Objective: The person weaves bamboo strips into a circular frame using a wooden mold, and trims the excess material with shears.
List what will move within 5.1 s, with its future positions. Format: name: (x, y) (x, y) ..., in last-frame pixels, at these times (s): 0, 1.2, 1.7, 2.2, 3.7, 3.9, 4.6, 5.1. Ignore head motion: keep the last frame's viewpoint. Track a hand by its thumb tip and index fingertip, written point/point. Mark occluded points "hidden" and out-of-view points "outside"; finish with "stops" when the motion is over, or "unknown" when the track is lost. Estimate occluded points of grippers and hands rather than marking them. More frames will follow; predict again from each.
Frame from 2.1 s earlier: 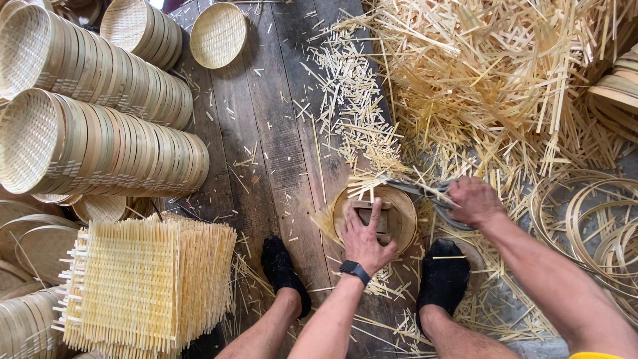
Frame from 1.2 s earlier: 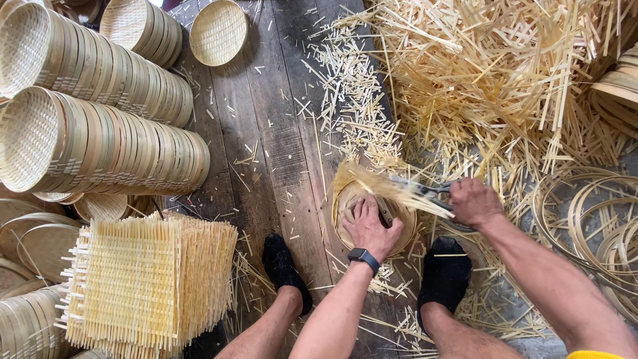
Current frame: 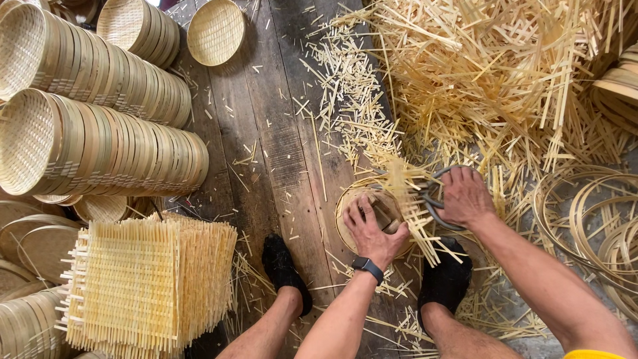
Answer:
large metal shears: (423, 193) (444, 185) (478, 227) (469, 161) (468, 169) stops
round woven bamboo tray: (376, 221) (376, 225) (372, 219) (368, 218) (381, 226) (381, 219) (357, 219) (366, 206)
left hand: (402, 226)/(362, 194) (393, 255)/(397, 205) (376, 211)/(346, 194) (355, 183)/(338, 166) (337, 213)/(343, 216) (362, 244)/(366, 245) (338, 215)/(340, 204) (347, 214)/(349, 198)
right hand: (434, 198)/(451, 181) (452, 189)/(469, 196) (475, 242)/(497, 250) (474, 192)/(497, 181) (421, 225)/(419, 226) (413, 232)/(414, 237) (391, 266)/(395, 188) (370, 248)/(399, 195)

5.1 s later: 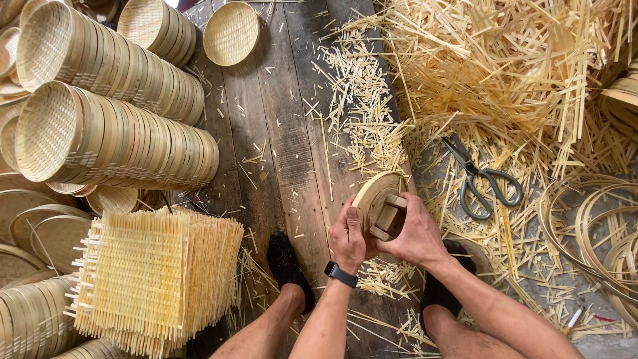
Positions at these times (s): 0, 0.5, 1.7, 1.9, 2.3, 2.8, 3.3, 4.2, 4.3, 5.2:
round wooden mold: (384, 211) (392, 219) (369, 216) (371, 217) (370, 215) (365, 212) (365, 212) hidden hidden hidden
round woven bamboo tray: (371, 203) (360, 220) (293, 22) stops
woven bamboo mat: (135, 274) (135, 274) (135, 274) (135, 274) (134, 273) (130, 267) (212, 211) (369, 216) (370, 212) (377, 207)
left hand: (352, 210)/(354, 195) (328, 207)/(331, 204) (303, 206)/(284, 189) (233, 221)/(177, 193) (173, 263)/(158, 249) (172, 261)/(152, 248) (229, 230)/(240, 219) (330, 224)/(324, 220) (331, 222)/(322, 217) (315, 207)/(298, 200)
right hand: (374, 245)/(404, 194) (392, 244)/(415, 199) (405, 220)/(401, 229) (406, 223)/(400, 231) (407, 225)/(403, 234) (411, 230)/(407, 237) (428, 214)/(416, 218) (414, 215)/(418, 214) (416, 213)/(421, 207) (591, 260)/(606, 254)

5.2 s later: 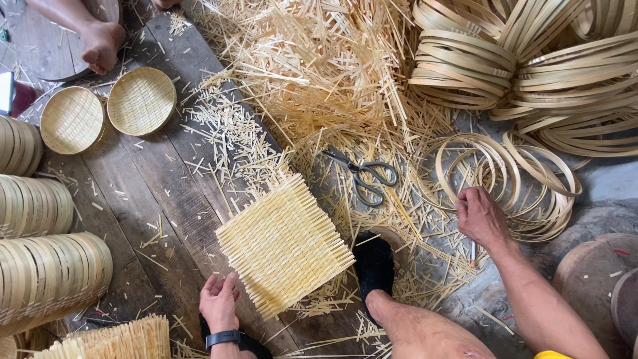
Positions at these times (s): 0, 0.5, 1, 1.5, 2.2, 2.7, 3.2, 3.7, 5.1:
thin bamboo hoop: hidden (475, 162) (326, 195) (337, 294) (295, 246) (297, 251) (309, 257) (295, 256) (294, 241)
left hand: (233, 275)/(214, 276) (210, 278)/(183, 285) (283, 243)/(290, 225) (265, 237)/(294, 266) (227, 255)/(253, 248) (231, 251)/(239, 269) (243, 255)/(250, 271) (232, 267)/(245, 277) (260, 265)/(251, 261)
right hand: (459, 207)/(464, 198) (452, 190)/(449, 187) (368, 197)/(362, 191) (299, 264)/(291, 255) (322, 198)/(315, 204) (329, 205)/(325, 223) (329, 201)/(351, 214) (326, 197)/(327, 215) (323, 215)/(326, 211)

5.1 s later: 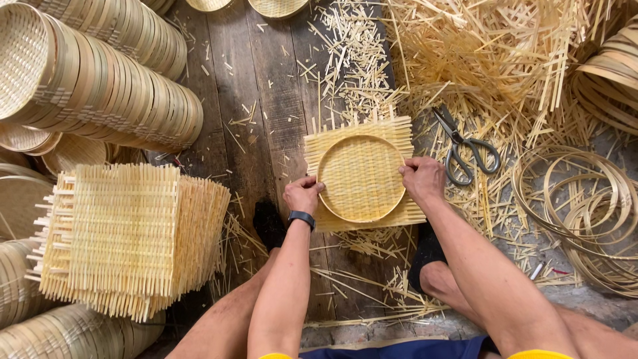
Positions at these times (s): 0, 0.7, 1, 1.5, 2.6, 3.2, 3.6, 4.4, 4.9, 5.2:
large metal shears: (457, 140) (457, 140) (457, 140) (457, 140) (457, 140) (457, 140) (457, 140) (451, 150) (456, 176) (449, 172)
round wooden mold: hidden hidden hidden hidden hidden hidden hidden (352, 184) (362, 173) (359, 172)
woven bamboo mat: (363, 176) (363, 176) (363, 176) (363, 176) (366, 161) (361, 179) (358, 180) (353, 184) (366, 172) (363, 171)
left hand: (321, 184)/(314, 176) (326, 193)/(317, 186) (326, 193)/(319, 189) (322, 187)/(318, 187) (353, 136)/(353, 134) (350, 135)/(348, 143) (352, 152)/(341, 145) (370, 195)/(337, 161) (375, 186)/(372, 150) (372, 184)/(344, 146)
right hand: (403, 169)/(406, 166) (404, 168)/(408, 165) (403, 166)/(407, 162) (400, 169)/(405, 166) (351, 198)/(347, 175) (364, 136)/(369, 152) (441, 118)/(434, 113) (460, 187)/(474, 168) (442, 200)/(450, 206) (428, 191)/(427, 199)

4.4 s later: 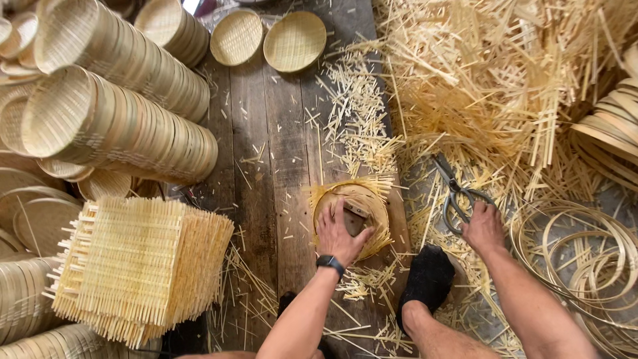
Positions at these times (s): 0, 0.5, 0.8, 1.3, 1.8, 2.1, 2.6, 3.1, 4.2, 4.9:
large metal shears: (455, 188) (454, 214) (441, 211) (415, 213) (419, 208) (417, 201) (420, 201) (424, 201) (402, 195) (414, 201)
round wooden mold: (352, 218) (361, 208) (359, 208) (362, 212) (365, 213) (371, 212) (368, 212) (372, 214) (366, 214) (365, 219)
woven bamboo mat: (352, 218) (363, 210) (361, 210) (363, 214) (366, 215) (372, 215) (367, 215) (370, 215) (364, 215) (364, 220)
thin bamboo hoop: (352, 219) (361, 210) (359, 209) (362, 214) (365, 214) (371, 213) (368, 214) (371, 216) (365, 216) (365, 220)
left hand: (370, 229)/(338, 196) (374, 221)/(369, 188) (371, 219)/(345, 183) (376, 228)/(365, 199) (381, 225)/(342, 188) (384, 227)/(354, 183) (378, 234)/(364, 183) (379, 233)/(362, 184) (383, 216)/(364, 196) (374, 241)/(379, 215)
right hand: (463, 225)/(478, 206) (441, 238)/(451, 244) (421, 229)/(422, 236) (408, 230)/(427, 239) (434, 220)/(446, 220) (426, 211)/(444, 209) (444, 207)/(452, 209) (449, 208)/(457, 210) (417, 206)/(429, 198) (434, 212)/(444, 204)

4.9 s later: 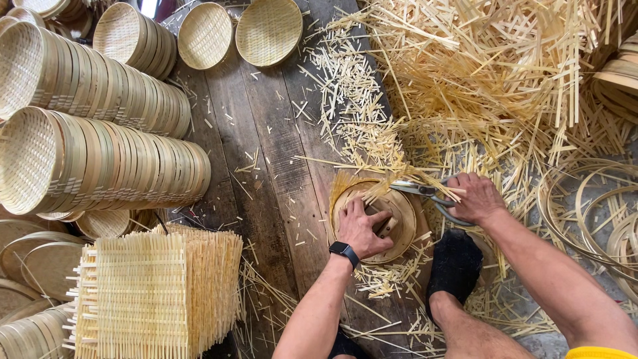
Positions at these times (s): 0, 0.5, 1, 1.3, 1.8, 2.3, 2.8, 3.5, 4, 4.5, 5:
large metal shears: (427, 190) (425, 191) (430, 188) (437, 191) (435, 190) (475, 164) (485, 169) stops
round wooden mold: (375, 220) (378, 218) (384, 221) (381, 218) (381, 220) (377, 219) (391, 219) (395, 225) (392, 225) (379, 213) (379, 212)
woven bamboo mat: (374, 220) (378, 218) (384, 221) (381, 219) (381, 221) (377, 220) (391, 219) (395, 225) (393, 226) (380, 214) (365, 208)
thin bamboo hoop: (375, 221) (378, 220) (384, 222) (381, 220) (381, 221) (377, 220) (391, 219) (395, 225) (393, 226) (380, 214) (369, 209)
left hand: (387, 243)/(389, 213) (395, 228)/(355, 191) (392, 239)/(382, 188) (386, 239)/(391, 191) (376, 245)/(396, 205) (388, 240)/(390, 201) (361, 182)/(356, 184) (352, 194)/(353, 198) (354, 219)/(349, 216) (365, 243)/(366, 241) (366, 245)/(344, 220)
right hand: (450, 199)/(460, 188) (438, 200)/(458, 187) (447, 195)/(458, 187) (460, 193)/(471, 193) (451, 201)/(463, 187) (467, 171)/(488, 179) (434, 205)/(440, 196) (423, 212)/(430, 212) (428, 218)/(432, 220) (409, 232)/(411, 235) (394, 228)/(401, 209)

